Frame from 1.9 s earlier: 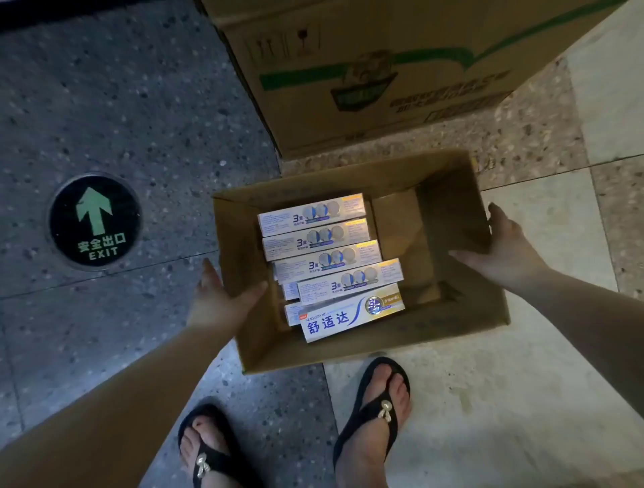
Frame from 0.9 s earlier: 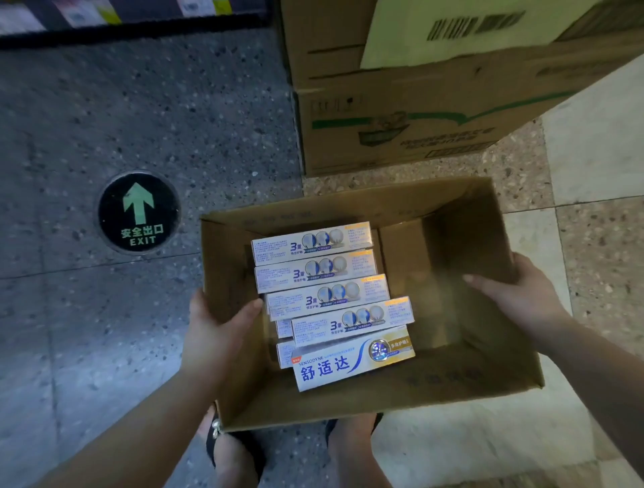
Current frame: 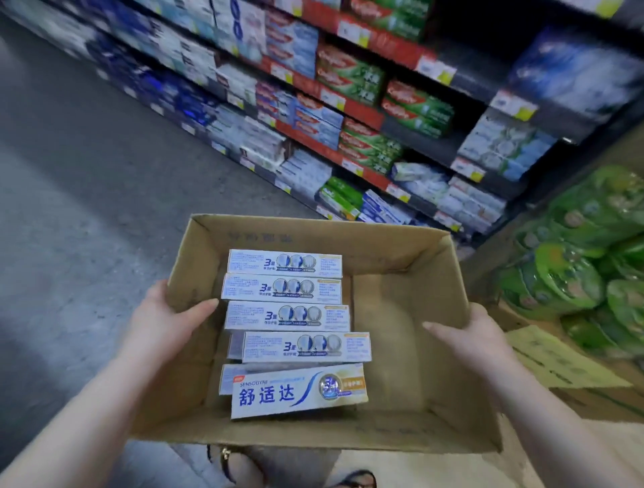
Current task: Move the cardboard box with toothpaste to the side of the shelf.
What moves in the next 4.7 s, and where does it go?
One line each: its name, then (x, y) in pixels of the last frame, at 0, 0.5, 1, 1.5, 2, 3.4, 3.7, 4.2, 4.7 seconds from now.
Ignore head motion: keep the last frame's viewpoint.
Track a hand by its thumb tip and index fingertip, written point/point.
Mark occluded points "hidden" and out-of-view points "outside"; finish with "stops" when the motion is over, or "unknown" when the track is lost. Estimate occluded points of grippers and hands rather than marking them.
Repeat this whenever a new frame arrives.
open brown cardboard box: (320, 334) (58, 235) outside outside outside outside outside outside outside
left hand: (218, 301)/(188, 287) outside outside outside outside outside outside outside outside
right hand: (422, 317)/(449, 311) (176, 186)/(218, 179) (35, 57)/(82, 55) outside outside outside outside outside outside

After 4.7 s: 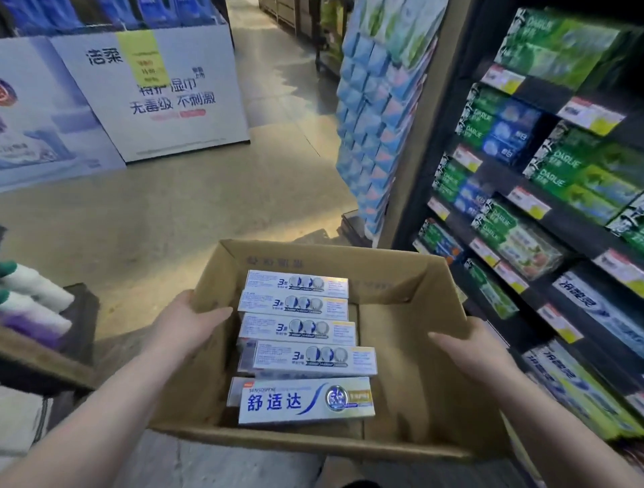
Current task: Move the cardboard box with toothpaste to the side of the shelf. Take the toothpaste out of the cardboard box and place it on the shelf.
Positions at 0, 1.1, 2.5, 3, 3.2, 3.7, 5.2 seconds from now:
open brown cardboard box: (330, 350) (309, 234) (321, 275) stops
white Sensodyne toothpaste box: (314, 358) (314, 358) (314, 358) (314, 358) (312, 269) (317, 264) (355, 153)
white Sensodyne toothpaste box: (306, 400) (306, 400) (306, 400) (306, 400) (303, 268) (304, 272) (322, 140)
left hand: (235, 306)/(212, 300) (285, 173)/(277, 176) (304, 242)/(305, 237) (298, 256)/(302, 253) (295, 262)/(300, 258) (296, 266)/(305, 263) (310, 131)/(332, 134)
right hand: (426, 331)/(450, 324) (345, 216)/(358, 222) (336, 282)/(345, 286) (315, 270)/(323, 268) (312, 275)/(325, 275) (320, 271)/(326, 268) (336, 152)/(351, 170)

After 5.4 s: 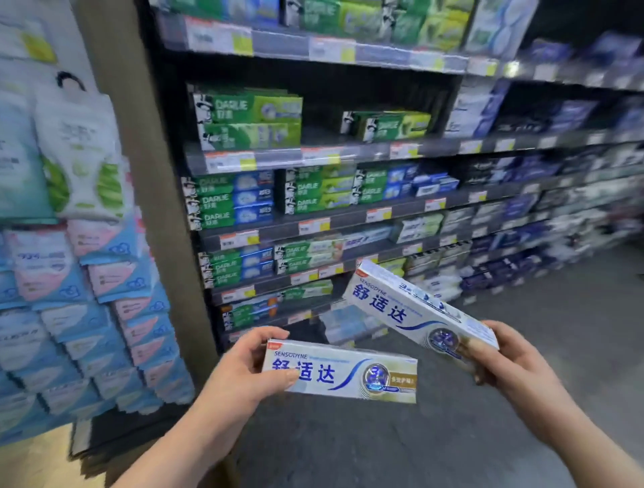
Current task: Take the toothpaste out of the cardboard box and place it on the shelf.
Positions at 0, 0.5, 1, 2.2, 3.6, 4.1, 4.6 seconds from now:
white Sensodyne toothpaste box: (421, 314) outside outside (548, 46) hidden (565, 32) (565, 32)
white Sensodyne toothpaste box: (340, 371) (608, 275) (606, 187) (562, 83) (519, 50) (518, 57) (509, 56)
left hand: (302, 390)/(291, 342) (589, 274)/(559, 247) (592, 181)/(576, 165) (590, 84)/(545, 75) (518, 45)/(520, 28) (519, 45)/(517, 33) (509, 45)/(503, 11)
right hand: (477, 360)/(458, 338) outside outside (534, 48)/(524, 53) (547, 44)/(539, 43) (537, 57)/(532, 62) (526, 57)/(532, 60)

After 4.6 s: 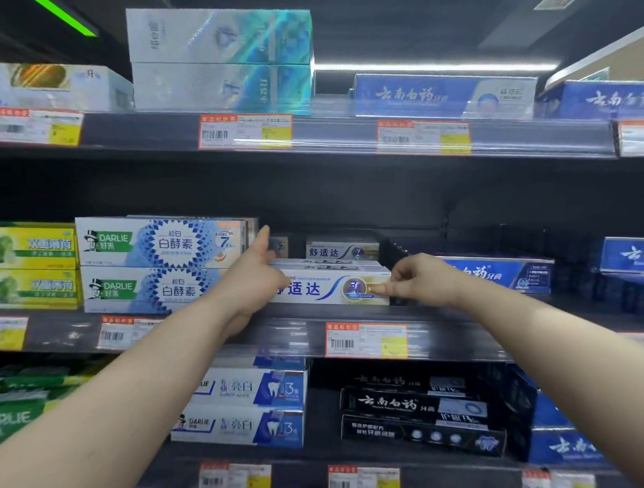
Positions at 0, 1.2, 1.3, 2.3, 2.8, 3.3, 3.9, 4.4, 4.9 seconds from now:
white Sensodyne toothpaste box: (330, 286) (310, 288) stops
left hand: (285, 276)/(270, 222) outside outside unknown
right hand: (370, 288)/(394, 293) outside/(176, 482) outside unknown

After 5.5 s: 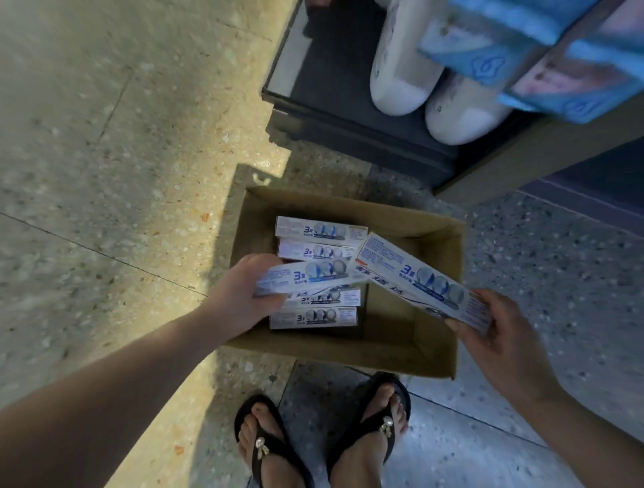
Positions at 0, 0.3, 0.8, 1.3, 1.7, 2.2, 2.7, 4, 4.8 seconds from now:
white Sensodyne toothpaste box: (423, 283) outside hidden hidden hidden hidden hidden hidden hidden
white Sensodyne toothpaste box: (312, 275) (320, 305) hidden hidden hidden hidden hidden hidden hidden
left hand: (283, 292)/(281, 259) (234, 390)/(237, 306) unknown
right hand: (448, 321)/(459, 292) outside unknown

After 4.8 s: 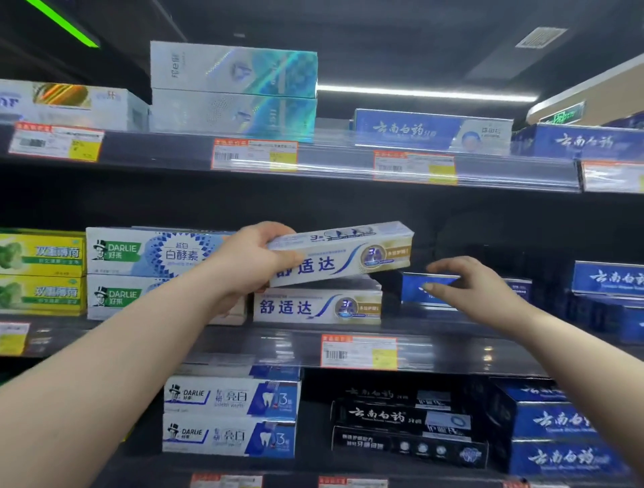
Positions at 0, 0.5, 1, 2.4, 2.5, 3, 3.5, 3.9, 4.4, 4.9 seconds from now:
white Sensodyne toothpaste box: (340, 253) (330, 271) (330, 272) (324, 268) (324, 268) (323, 268) (324, 271) (327, 277) hidden hidden
left hand: (305, 256)/(307, 243) (287, 258)/(298, 237) (280, 261)/(300, 252) (318, 293)/(305, 238) (317, 293)/(304, 236) (319, 290)/(300, 228) (325, 277)/(311, 223) (261, 356)/(257, 327) outside unknown
right hand: (423, 283)/(422, 268) (378, 288)/(373, 278) (373, 282)/(372, 277) (370, 279)/(366, 270) (370, 279)/(365, 270) (364, 277)/(362, 269) (376, 276)/(384, 261) (316, 322)/(309, 294) outside unknown

